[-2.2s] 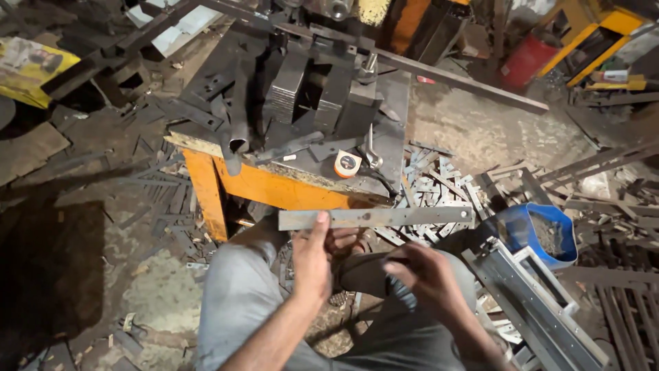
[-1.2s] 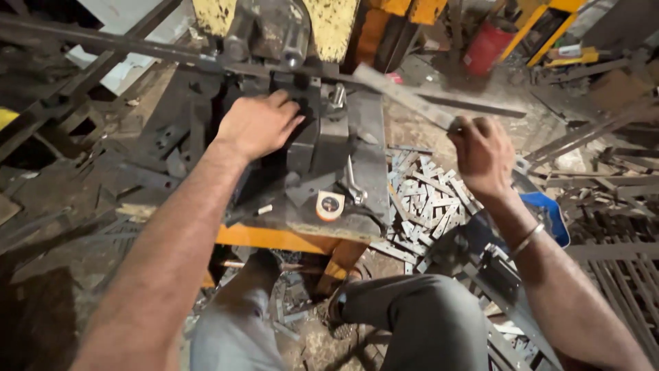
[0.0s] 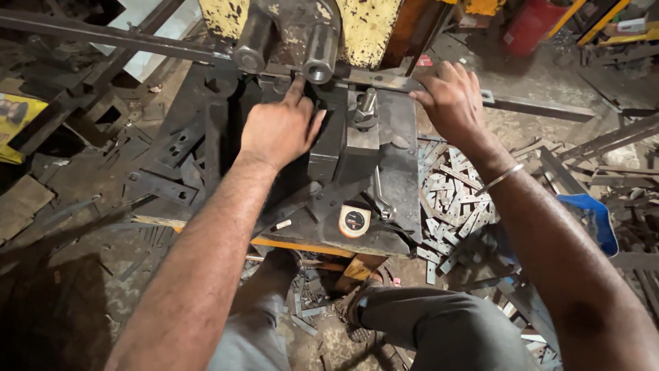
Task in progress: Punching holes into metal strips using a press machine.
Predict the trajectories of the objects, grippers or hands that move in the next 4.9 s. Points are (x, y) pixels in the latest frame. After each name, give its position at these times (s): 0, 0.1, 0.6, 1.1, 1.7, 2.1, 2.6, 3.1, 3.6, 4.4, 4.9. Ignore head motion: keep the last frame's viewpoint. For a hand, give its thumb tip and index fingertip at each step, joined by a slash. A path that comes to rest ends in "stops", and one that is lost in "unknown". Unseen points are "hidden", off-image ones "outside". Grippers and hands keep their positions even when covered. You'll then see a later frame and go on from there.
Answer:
flat steel strip with holes: (391, 81) (391, 81) (391, 79) (400, 79) (399, 88) (396, 84) (402, 82) (406, 79) (398, 82) (418, 91) (441, 149)
right hand: (410, 96)/(418, 79) (409, 96)/(416, 77) (402, 90)/(403, 71) (409, 89)/(406, 74) (403, 155)/(399, 136) (413, 119)/(423, 95) (404, 96)/(403, 76) (403, 92)/(405, 73) (401, 94)/(405, 75) (427, 111)/(429, 93) (462, 172)/(460, 172)

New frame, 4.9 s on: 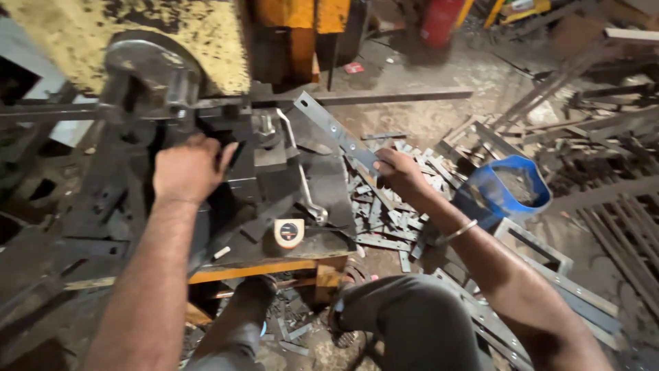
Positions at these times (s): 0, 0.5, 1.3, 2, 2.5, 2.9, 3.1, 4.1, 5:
flat steel strip with holes: (352, 148) (344, 180) (337, 177) (355, 166) (353, 166) (352, 173) (349, 176) (344, 181) (344, 123)
left hand: (236, 147)/(211, 157) (235, 145)/(211, 154) (225, 146)/(200, 152) (213, 149)/(194, 153) (224, 145)/(196, 151) (233, 143)/(207, 155) (235, 142)/(209, 153) (235, 141)/(209, 150) (236, 144)/(214, 146)
right hand: (374, 165)/(374, 165) (368, 197)/(359, 196) (374, 188)/(355, 193) (389, 177)/(363, 181) (388, 178)/(360, 184) (384, 186)/(359, 189) (378, 191)/(359, 189) (366, 202)/(355, 194) (354, 144)/(352, 122)

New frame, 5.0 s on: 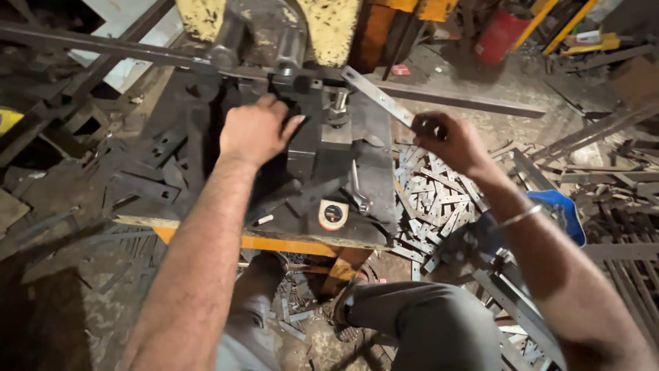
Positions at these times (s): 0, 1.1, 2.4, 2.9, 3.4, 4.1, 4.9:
flat steel strip with holes: (410, 118) (365, 84) (369, 84) (367, 83) (394, 90) (506, 266) (441, 239)
left hand: (301, 119)/(277, 116) (300, 117)/(278, 114) (303, 117)/(281, 121) (304, 118)/(280, 123) (304, 120)/(279, 124) (273, 110)/(264, 117) (397, 314)/(412, 323)
right hand: (415, 142)/(417, 120) (370, 96)/(377, 72) (373, 93)/(374, 78) (374, 95)/(376, 77) (400, 107)/(405, 81) (531, 298)/(553, 281) (453, 255)/(443, 236)

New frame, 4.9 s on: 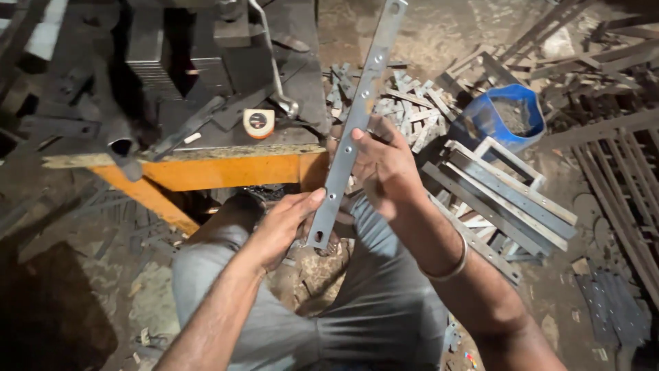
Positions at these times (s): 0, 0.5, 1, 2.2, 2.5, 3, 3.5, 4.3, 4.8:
flat steel strip with holes: (356, 123) (508, 178) (513, 185) hidden hidden hidden hidden hidden hidden
flat steel strip with holes: hidden (468, 219) (466, 213) (494, 133) (401, 136) (398, 37) (330, 2) outside outside
left hand: (320, 193)/(341, 204) (226, 185)/(251, 192) (212, 188)/(238, 192) (298, 161)/(308, 167) (345, 114)/(355, 117) (233, 54)/(224, 49) (240, 51)/(224, 47) (238, 44)/(212, 29) (242, 46)/(218, 41)
right hand: (361, 129)/(355, 118) (510, 207)/(518, 195) (471, 223)/(469, 212) (500, 182)/(505, 165) (419, 158)/(421, 125) (399, 58)/(404, 35) (332, 21)/outside (311, 14)/outside (311, 12)/outside

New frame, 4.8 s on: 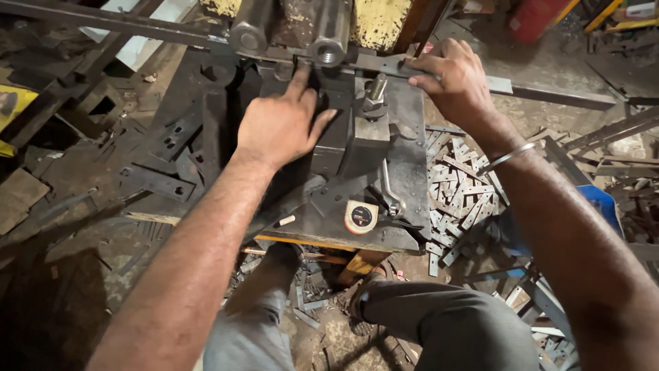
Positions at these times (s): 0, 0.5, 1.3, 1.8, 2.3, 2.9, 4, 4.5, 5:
flat steel strip with holes: (406, 69) (404, 67) (403, 67) (406, 71) (406, 70) (405, 70) (445, 105) (436, 91) (404, 72)
left hand: (331, 112)/(303, 100) (333, 115)/(303, 99) (333, 109)/(300, 101) (326, 119)/(299, 114) (331, 117)/(304, 115) (327, 115)/(300, 113) stops
right hand: (407, 83)/(412, 61) (406, 82)/(410, 61) (406, 83)/(411, 61) (404, 86)/(409, 64) (407, 84)/(410, 66) (404, 88)/(408, 57) (450, 126)/(447, 106) (437, 112)/(434, 84) (405, 90)/(409, 64)

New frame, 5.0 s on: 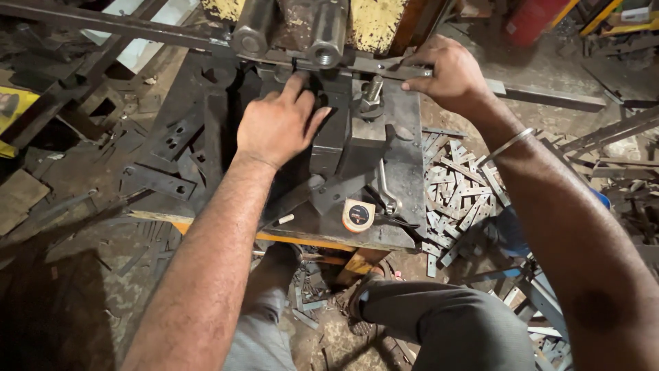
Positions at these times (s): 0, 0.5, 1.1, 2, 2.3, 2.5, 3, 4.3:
flat steel strip with holes: (402, 71) (401, 71) (399, 70) (401, 72) (403, 72) (400, 72) (398, 73) (508, 186)
right hand: (403, 89)/(407, 64) (407, 89)/(416, 62) (407, 85)/(411, 65) (403, 87)/(407, 69) (405, 86)/(408, 66) (405, 85)/(408, 66) (406, 84)/(407, 66) (529, 225)/(558, 209)

